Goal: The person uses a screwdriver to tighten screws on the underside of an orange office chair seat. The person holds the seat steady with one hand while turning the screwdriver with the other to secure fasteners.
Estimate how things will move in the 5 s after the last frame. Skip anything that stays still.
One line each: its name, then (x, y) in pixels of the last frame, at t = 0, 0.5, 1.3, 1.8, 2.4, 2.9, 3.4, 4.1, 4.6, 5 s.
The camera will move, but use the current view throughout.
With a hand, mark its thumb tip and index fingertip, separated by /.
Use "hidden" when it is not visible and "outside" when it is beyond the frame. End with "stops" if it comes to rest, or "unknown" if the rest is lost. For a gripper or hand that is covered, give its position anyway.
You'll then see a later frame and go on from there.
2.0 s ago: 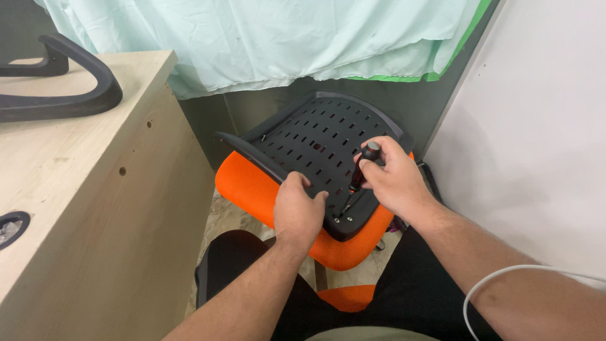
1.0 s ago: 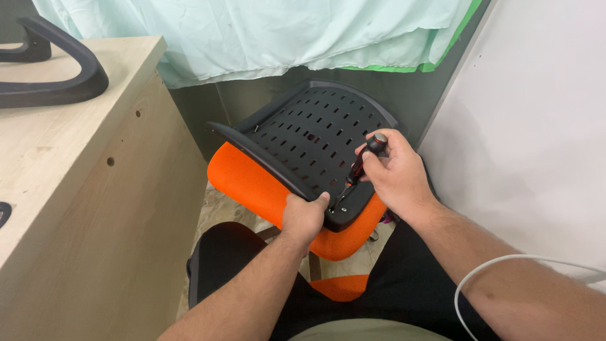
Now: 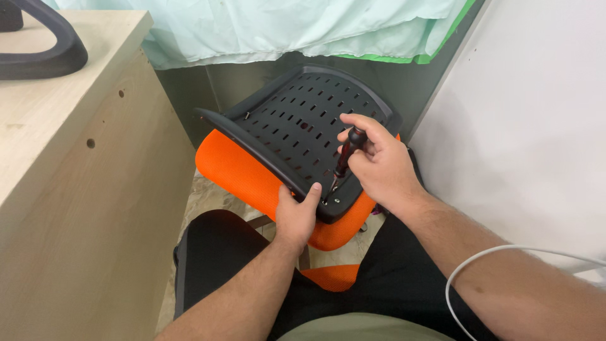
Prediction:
red and black screwdriver: (345, 159) (344, 158) (336, 154) (343, 156) (322, 157) (327, 153) (341, 155) (357, 154) (350, 156) (352, 155)
left hand: (317, 186)/(301, 186) (320, 186)/(300, 185) (328, 158)/(336, 143) (349, 170)/(343, 154) (315, 152)/(311, 156) (294, 168)/(289, 166) (310, 189)/(306, 181) (345, 174)/(342, 181) (339, 176)/(335, 187) (338, 177)/(334, 184)
right hand: (353, 153)/(341, 119) (352, 146)/(342, 119) (345, 140)/(336, 121) (345, 138)/(335, 122) (329, 148)/(327, 130) (335, 133)/(339, 119) (348, 136)/(351, 112) (366, 134)/(369, 113) (359, 139)/(361, 119) (361, 137)/(364, 119)

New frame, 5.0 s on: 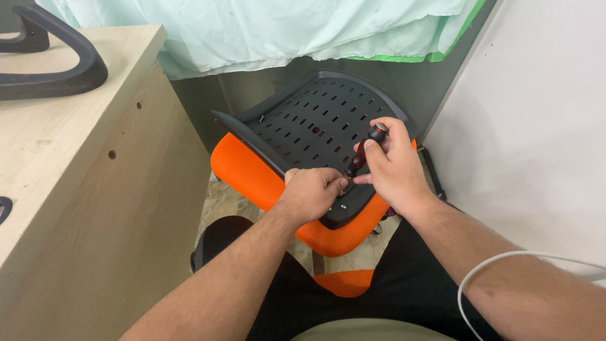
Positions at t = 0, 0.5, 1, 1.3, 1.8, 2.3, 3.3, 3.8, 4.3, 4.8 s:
red and black screwdriver: (359, 160) (358, 159) (359, 160) (359, 160) (360, 161) (355, 162) (347, 161) stops
left hand: (345, 182)/(342, 189) (346, 180)/(343, 187) (345, 186)/(345, 185) (344, 187)/(345, 187) (344, 189)/(345, 188) (347, 186)/(341, 186) (348, 182)/(338, 173) (346, 179)/(342, 173) (351, 185)/(332, 175) (346, 177)/(349, 167)
right hand: (367, 142)/(371, 124) (368, 142)/(371, 122) (369, 142)/(371, 122) (370, 141)/(373, 120) (372, 144)/(373, 124) (361, 142)/(354, 120) (350, 140)/(341, 126) (357, 135)/(341, 121) (352, 134)/(345, 116) (352, 136)/(342, 119)

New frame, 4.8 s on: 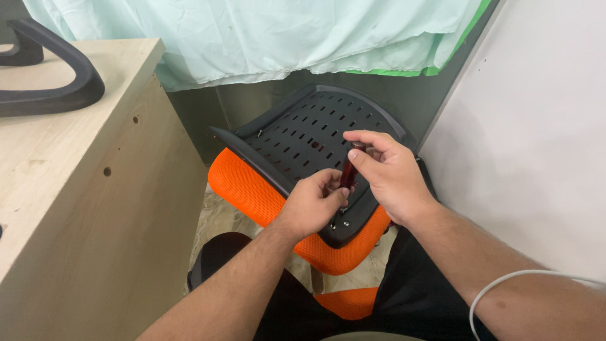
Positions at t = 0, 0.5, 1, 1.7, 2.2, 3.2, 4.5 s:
right hand: (352, 152)/(343, 135) (361, 152)/(348, 134) (348, 155)/(339, 137) (351, 150)/(341, 134) (358, 145)/(348, 134) (365, 146)/(352, 131) (359, 147)/(349, 131)

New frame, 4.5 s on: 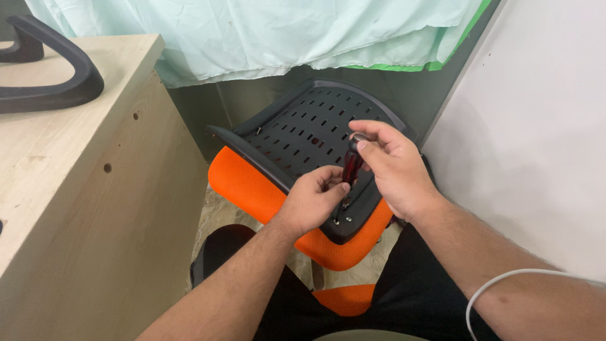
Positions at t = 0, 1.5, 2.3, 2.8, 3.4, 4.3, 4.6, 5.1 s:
left hand: (349, 185)/(352, 176) (348, 191)/(346, 181) (348, 189)/(348, 181) (346, 186)/(350, 178) (357, 195)/(347, 182) (335, 220)/(333, 213) (337, 220)/(330, 214) (334, 223)/(333, 209)

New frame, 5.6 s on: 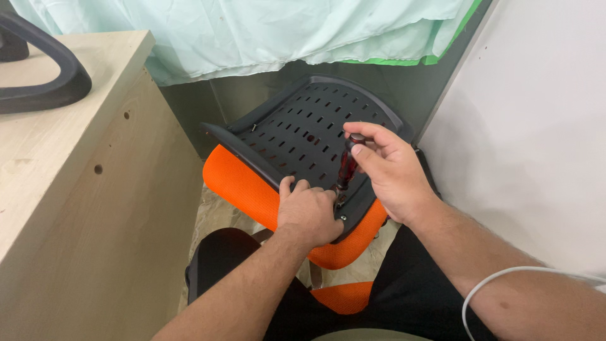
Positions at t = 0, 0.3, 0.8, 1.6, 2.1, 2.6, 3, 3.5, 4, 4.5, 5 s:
left hand: (333, 223)/(327, 210) (348, 215)/(334, 201) (353, 181)/(358, 168) (356, 203)/(340, 185) (321, 224)/(321, 215) (323, 222)/(321, 210) (325, 219)/(319, 214) (321, 218)/(318, 212) (354, 190)/(354, 168) (352, 182)/(354, 173) (353, 185)/(354, 176)
right hand: (355, 148)/(344, 131) (353, 148)/(342, 130) (365, 144)/(348, 130) (349, 155)/(337, 133) (338, 160)/(328, 135) (342, 159)/(334, 134) (343, 165)/(340, 133) (342, 170)/(336, 132) (351, 154)/(346, 127) (363, 146)/(352, 124) (356, 147)/(349, 124)

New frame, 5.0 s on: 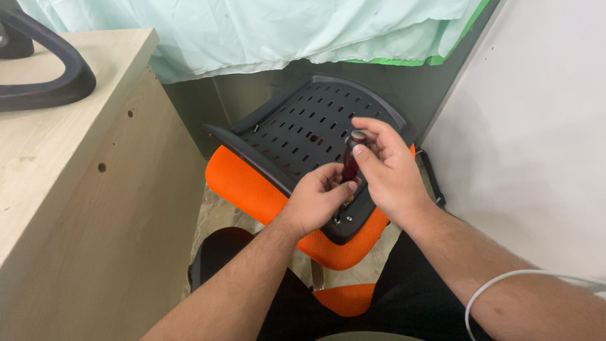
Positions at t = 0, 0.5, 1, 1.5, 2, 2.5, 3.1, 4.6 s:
left hand: (355, 185)/(356, 176) (353, 186)/(350, 180) (347, 181)/(354, 173) (351, 183)/(356, 173) (353, 191)/(346, 182) (352, 189)/(347, 181) (351, 189)/(347, 180) (339, 224)/(330, 209)

